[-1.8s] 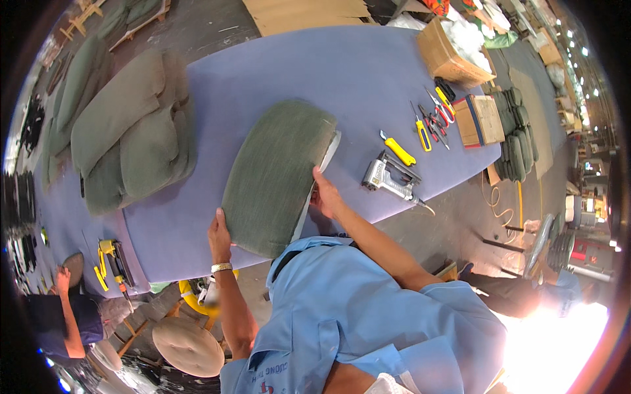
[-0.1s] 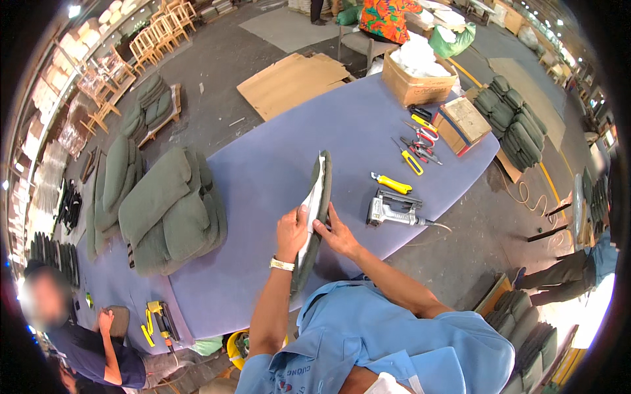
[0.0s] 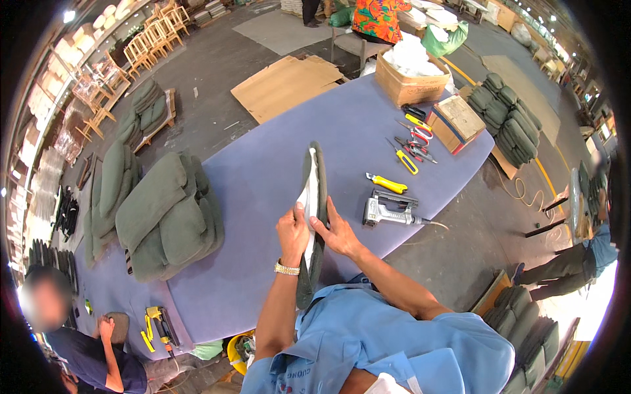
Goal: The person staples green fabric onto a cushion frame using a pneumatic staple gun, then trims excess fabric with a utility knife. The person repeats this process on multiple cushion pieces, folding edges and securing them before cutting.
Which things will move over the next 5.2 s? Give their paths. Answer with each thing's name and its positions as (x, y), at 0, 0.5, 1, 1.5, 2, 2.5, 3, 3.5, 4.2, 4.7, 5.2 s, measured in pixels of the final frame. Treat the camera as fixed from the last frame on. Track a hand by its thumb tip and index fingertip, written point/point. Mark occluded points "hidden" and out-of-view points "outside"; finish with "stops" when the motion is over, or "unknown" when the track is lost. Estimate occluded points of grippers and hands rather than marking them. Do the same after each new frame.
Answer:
green fabric-covered cushion panel: (314, 219) (308, 220) (298, 211) (299, 216) (304, 218) (306, 218) (311, 219) (309, 220) stops
large yellow utility knife: (388, 183) (388, 183) (383, 178) (339, 130) (314, 149) (306, 156) (307, 159) (314, 173) (321, 195) stops
left hand: (299, 202)/(301, 216) (282, 215)/(293, 222) (281, 165)/(278, 156) (285, 165)/(276, 164) (286, 158)/(285, 162) (287, 159)/(288, 164) (289, 158)/(290, 162) (286, 156)/(288, 160) (298, 159)/(289, 171) (305, 172)/(295, 173) (312, 172)/(296, 170)
right hand: (308, 220)/(331, 197) (329, 206)/(329, 195) (388, 188)/(389, 177) (336, 136)/(327, 130) (304, 146)/(304, 144) (297, 156)/(299, 149) (299, 162)/(300, 152) (305, 177)/(306, 166) (311, 195)/(312, 185) stops

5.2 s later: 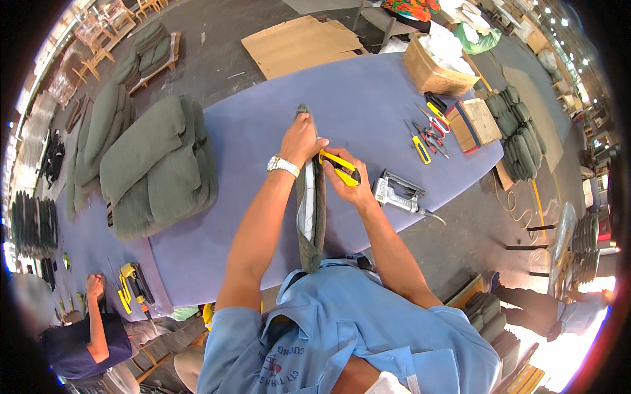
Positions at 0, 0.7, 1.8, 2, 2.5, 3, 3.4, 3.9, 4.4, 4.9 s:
green fabric-covered cushion panel: (311, 192) (312, 191) (305, 180) (309, 180) (314, 185) (320, 186) (315, 188) (315, 190) (316, 192) (304, 190)
large yellow utility knife: (340, 167) (341, 179) (342, 234) (349, 233) (359, 229) (366, 244) (357, 266) (355, 276) (348, 278) (343, 276)
narrow gray-green fabric offcut strip: hidden (315, 118) (313, 144) (318, 146) (317, 148) (317, 150) (307, 159) (303, 158) (304, 168) (299, 184)
left hand: (327, 140)/(309, 134) (318, 132)/(308, 138) (321, 192)/(307, 189) (325, 191)/(310, 191) (331, 181)/(317, 188) (327, 171)/(319, 187) (305, 172)/(305, 190) (295, 173)/(297, 193) (332, 187)/(314, 201) (323, 239)/(307, 234)
right hand: (326, 164)/(327, 152) (328, 174)/(332, 162) (324, 229)/(328, 213) (332, 228)/(333, 213) (341, 223)/(344, 208) (349, 236)/(352, 222) (339, 261)/(348, 243) (338, 273)/(344, 251) (333, 274)/(334, 254) (327, 273)/(327, 255)

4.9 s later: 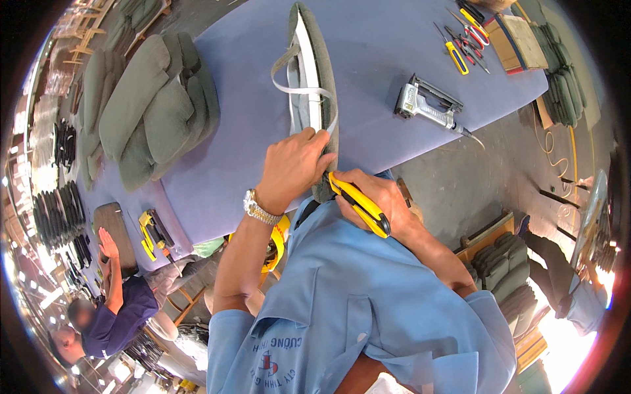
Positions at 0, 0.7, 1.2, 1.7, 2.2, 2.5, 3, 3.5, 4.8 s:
green fabric-covered cushion panel: (315, 98) (318, 101) (303, 99) (286, 115) (286, 115) (286, 115) (286, 115) (293, 111) (327, 100)
large yellow utility knife: (359, 204) (360, 205) (410, 151) (418, 65) stops
narrow gray-green fabric offcut strip: (301, 91) (303, 95) (275, 109) (226, 198) (226, 270) (252, 264) hidden hidden hidden
left hand: (336, 155)/(316, 150) (317, 140)/(310, 148) (279, 132)/(276, 143) (241, 201)/(241, 205) (234, 280)/(239, 280) (256, 273)/(259, 271) (261, 233)/(264, 228) (265, 172)/(278, 170) (327, 107)/(299, 101)
right hand: (340, 199)/(339, 176) (340, 197)/(345, 175) (386, 142)/(390, 125) (408, 55)/(411, 41) (374, 115)/(371, 105) (405, 120)/(404, 111) (396, 141)/(395, 131) (357, 111)/(356, 114) (356, 113)/(332, 87)

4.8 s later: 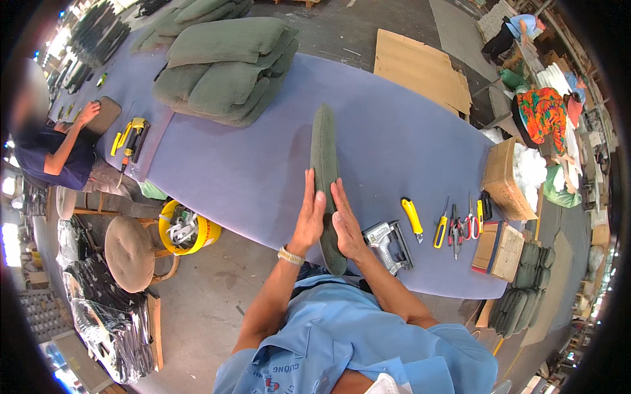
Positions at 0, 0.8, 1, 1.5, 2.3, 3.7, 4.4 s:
green fabric-covered cushion panel: (326, 187) (289, 202) (293, 203) (307, 201) (304, 200) (312, 211) (315, 209)
left hand: (321, 193)/(310, 171) (259, 228)/(261, 228) (279, 260)/(279, 263) (265, 245)/(272, 244) (240, 246)/(251, 236) (240, 251)/(249, 244) (230, 246)/(246, 235)
right hand: (334, 214)/(337, 184) (304, 182)/(310, 162) (309, 168)/(320, 151) (313, 146)/(325, 136) (303, 196)/(301, 176) (376, 141)/(367, 142) (389, 144)/(379, 145)

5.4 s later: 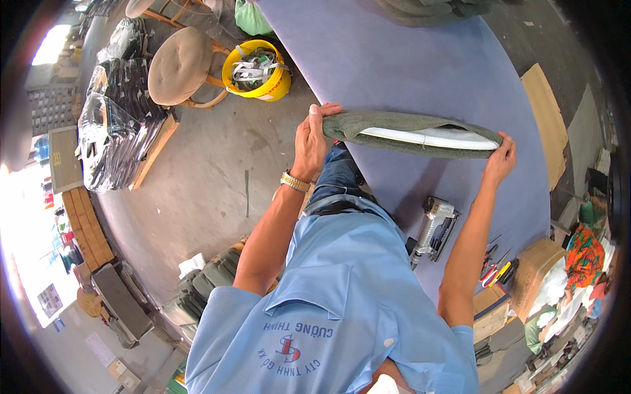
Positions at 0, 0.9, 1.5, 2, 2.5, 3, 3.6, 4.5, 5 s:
green fabric-covered cushion panel: (412, 135) (427, 148) (443, 168) (443, 160) (418, 126) (411, 124) (403, 131) (411, 126) (417, 101)
left hand: (313, 105)/(339, 111) (470, 162)/(473, 145) (478, 163)/(478, 159) (482, 157)/(482, 153) (434, 93)/(425, 93) (326, 68)/(343, 76) (323, 71)/(336, 75) (339, 61)/(324, 62) (311, 23)/(311, 16)
right hand: (508, 136)/(498, 132) (493, 157)/(488, 148) (481, 180)/(491, 162) (484, 174)/(494, 156) (481, 131)/(490, 138) (457, 135)/(467, 117) (343, 83)/(347, 81) (469, 232)/(473, 232) (452, 233)/(463, 235)

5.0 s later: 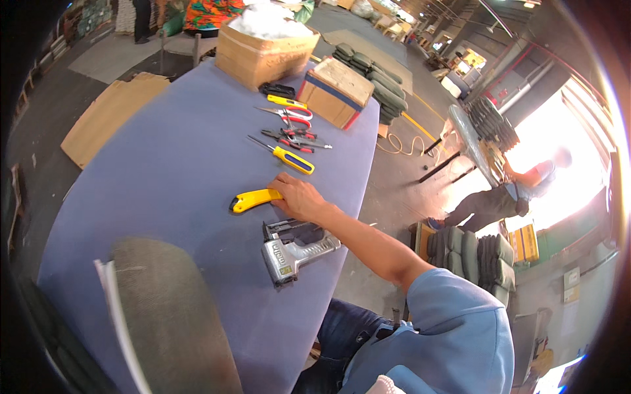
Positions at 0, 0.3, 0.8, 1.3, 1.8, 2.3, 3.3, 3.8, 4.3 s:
green fabric-covered cushion panel: (168, 320) (178, 333) (216, 369) (229, 356) (225, 346) (230, 366) outside outside outside
large yellow utility knife: (256, 199) (261, 205) (261, 205) (261, 205) (261, 205) (259, 206) (345, 202) outside outside
right hand: (277, 205)/(270, 188) (259, 272)/(247, 252) (187, 320)/(160, 274) (230, 299)/(211, 282) (238, 280)/(218, 270) (253, 200)/(240, 185) (308, 206)/(289, 192) outside outside

